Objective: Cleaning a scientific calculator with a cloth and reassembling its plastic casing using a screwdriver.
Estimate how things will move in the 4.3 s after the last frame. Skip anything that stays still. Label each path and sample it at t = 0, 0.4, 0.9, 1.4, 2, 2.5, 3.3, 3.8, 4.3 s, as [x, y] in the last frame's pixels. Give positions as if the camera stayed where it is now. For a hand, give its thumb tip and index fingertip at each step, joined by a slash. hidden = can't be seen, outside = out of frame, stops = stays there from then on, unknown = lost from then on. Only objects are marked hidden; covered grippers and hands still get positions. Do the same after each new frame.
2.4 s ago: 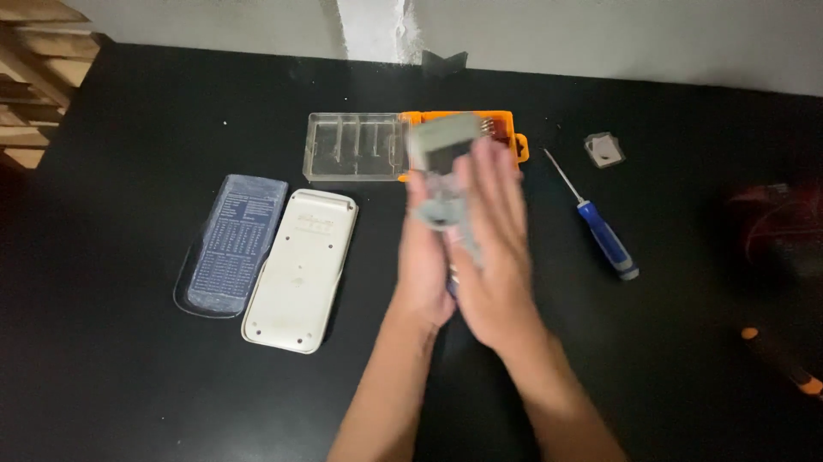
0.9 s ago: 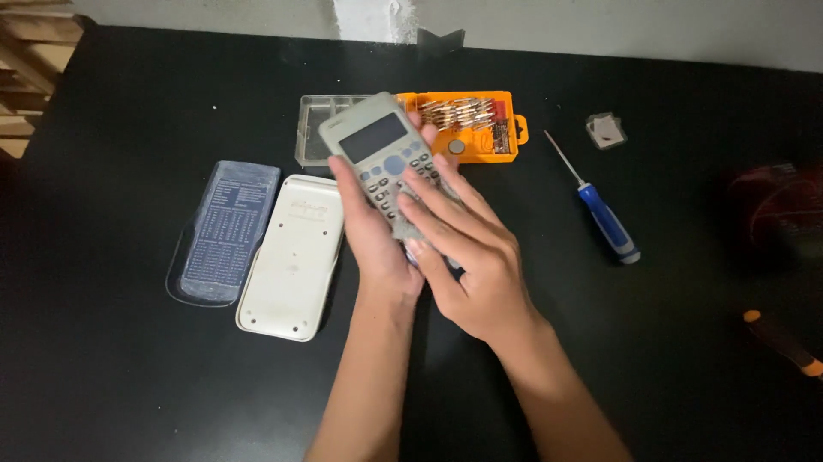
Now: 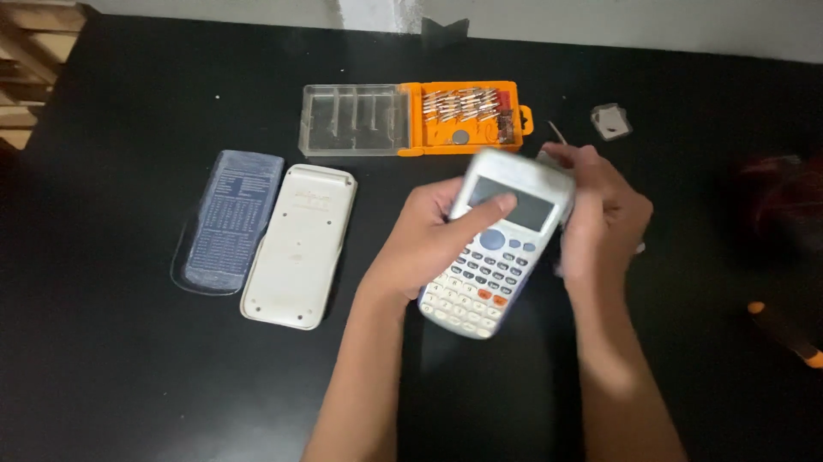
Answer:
grey scientific calculator with blue back: [495, 244] [476, 204] [515, 205] outside outside outside hidden hidden hidden
translucent blue calculator cover: [229, 222] [229, 222] [229, 222] [283, 230] [261, 376] [265, 435] outside outside outside
grey cleaning cloth: [556, 160] [501, 293] [491, 275] [516, 249] [516, 249] [516, 249] outside outside outside
left hand: [514, 200]/[519, 211] [467, 154]/[471, 135] [432, 141]/[433, 101] [267, 257]/[193, 229] [203, 408]/[199, 383] outside/[213, 431] outside outside outside
right hand: [587, 157]/[557, 150] [529, 175]/[495, 169] [566, 161]/[512, 140] [673, 355]/[592, 320] [650, 449]/[706, 411] [632, 403]/[667, 368] outside outside outside

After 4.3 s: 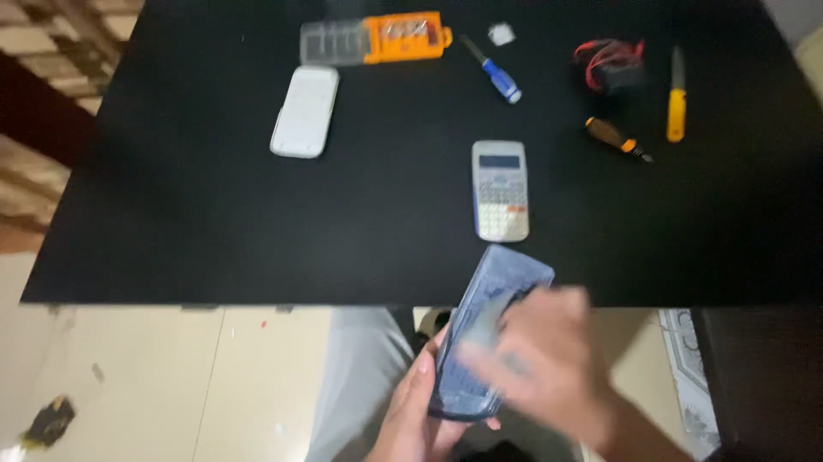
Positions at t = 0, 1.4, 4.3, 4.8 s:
translucent blue calculator cover: [486, 331] [501, 383] [513, 400] [461, 400]
grey cleaning cloth: [489, 327] [595, 395] hidden [548, 324]
left hand: [429, 358]/[464, 323] [477, 405]/[472, 371] [545, 447]/[565, 413] [466, 421]/[464, 360]
right hand: [455, 362]/[474, 380] [576, 391]/[551, 302] unknown

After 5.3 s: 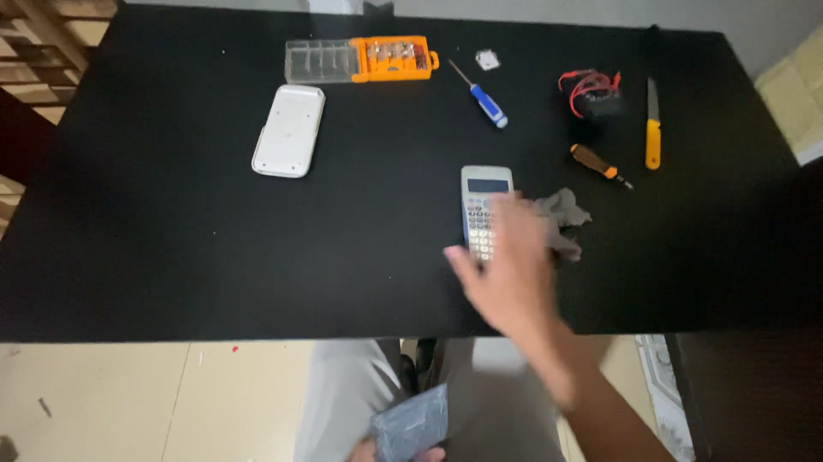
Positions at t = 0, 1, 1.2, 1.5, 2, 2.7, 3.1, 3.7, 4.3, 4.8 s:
grey scientific calculator with blue back: [486, 212] [485, 191] [482, 180] [503, 247] [521, 350] [540, 248] [515, 258] [526, 271] [391, 252] [226, 274]
translucent blue calculator cover: [411, 426] [427, 436] [430, 429] [449, 434] [430, 415] [446, 298] [505, 288] [515, 288] [390, 250] [223, 273]
left hand: [440, 453]/[424, 426] [439, 444]/[443, 401] [441, 459]/[429, 391] outside/[438, 401] [448, 428]/[446, 351] [489, 306]/[486, 252] [489, 303]/[479, 238] [479, 295]/[477, 275] [376, 276]/[352, 270] [212, 281]/[175, 272]
right hand: [453, 251]/[494, 192] [460, 207]/[502, 175] [461, 214]/[508, 151] [465, 282]/[520, 170] [503, 390]/[536, 277] [504, 278]/[587, 176] [469, 295]/[531, 195] [533, 271]/[557, 223] [495, 267]/[494, 240] [458, 286]/[460, 269]

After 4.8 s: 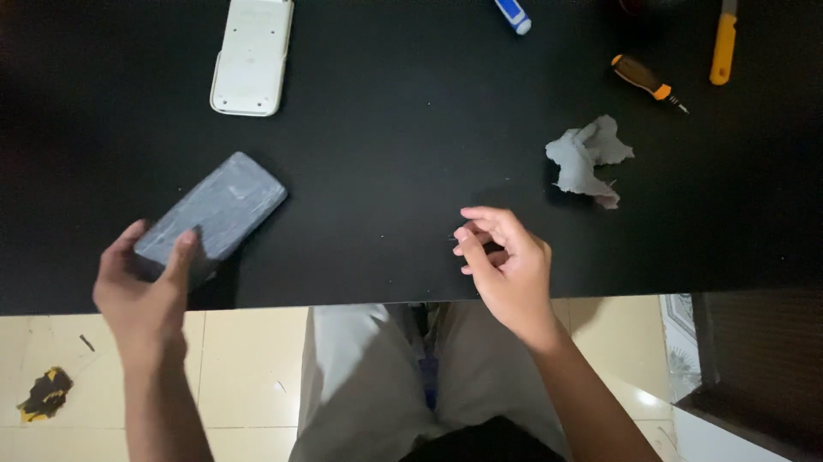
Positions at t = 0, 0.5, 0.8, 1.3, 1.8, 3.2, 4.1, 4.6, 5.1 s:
grey scientific calculator with blue back: [212, 221] [207, 213] [221, 210] [165, 190] [158, 204] stops
translucent blue calculator cover: [212, 218] [207, 211] [221, 207] [165, 187] [156, 204] stops
white calculator casing with screw holes: [252, 54] [252, 54] [252, 54] [252, 54] [252, 54] outside [402, 41] [404, 53] [410, 49]
blue-handled screwdriver: [509, 10] [509, 10] [509, 10] [509, 10] [509, 10] [509, 10] [509, 10] outside outside
left hand: [187, 234]/[147, 224] [177, 228]/[135, 218] [238, 227]/[172, 185] [193, 207]/[139, 184] [264, 144]/[217, 106] [436, 47]/outside outside [410, 2]/outside [412, 2]/outside
right hand: [460, 237]/[462, 216] [463, 235]/[457, 226] [462, 234]/[456, 231] [468, 236]/[462, 227] [432, 145]/[426, 145] outside [495, 14]/outside outside outside

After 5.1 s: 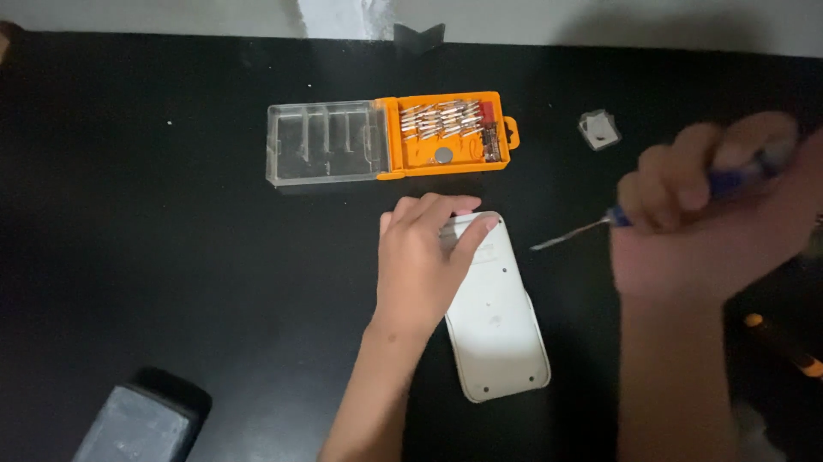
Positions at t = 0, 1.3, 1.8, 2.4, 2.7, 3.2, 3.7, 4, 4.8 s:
blue-handled screwdriver: [669, 201] [612, 175] [563, 168] [546, 160] [526, 174] [543, 164] [542, 165] [555, 168] [553, 165]
right hand: [810, 140]/[716, 167] [707, 139]/[639, 139] [630, 124]/[610, 95] [601, 141]/[587, 85] [528, 148]/[552, 123] [562, 139]/[586, 94] [541, 128]/[587, 99] [540, 120]/[591, 108] [537, 148]/[602, 107]

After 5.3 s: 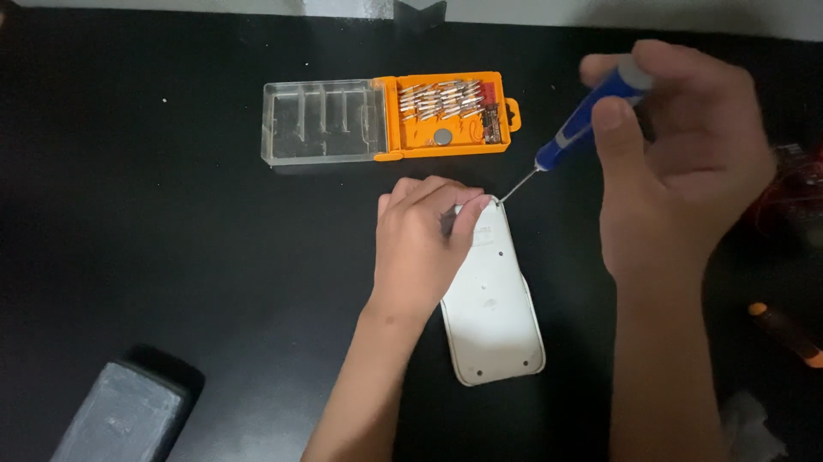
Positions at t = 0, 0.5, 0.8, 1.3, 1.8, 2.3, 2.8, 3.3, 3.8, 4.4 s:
blue-handled screwdriver: [570, 135] [566, 141] [563, 138] [565, 130] [572, 125] [576, 135] [581, 128] [582, 129] [578, 127] [701, 131]
right hand: [600, 103]/[643, 56] [597, 94]/[627, 59] [613, 98]/[612, 52] [612, 92]/[642, 36] [628, 99]/[645, 46] [618, 89]/[651, 52] [642, 96]/[665, 36] [676, 93]/[654, 45] [602, 101]/[657, 38] [626, 119]/[641, 77]

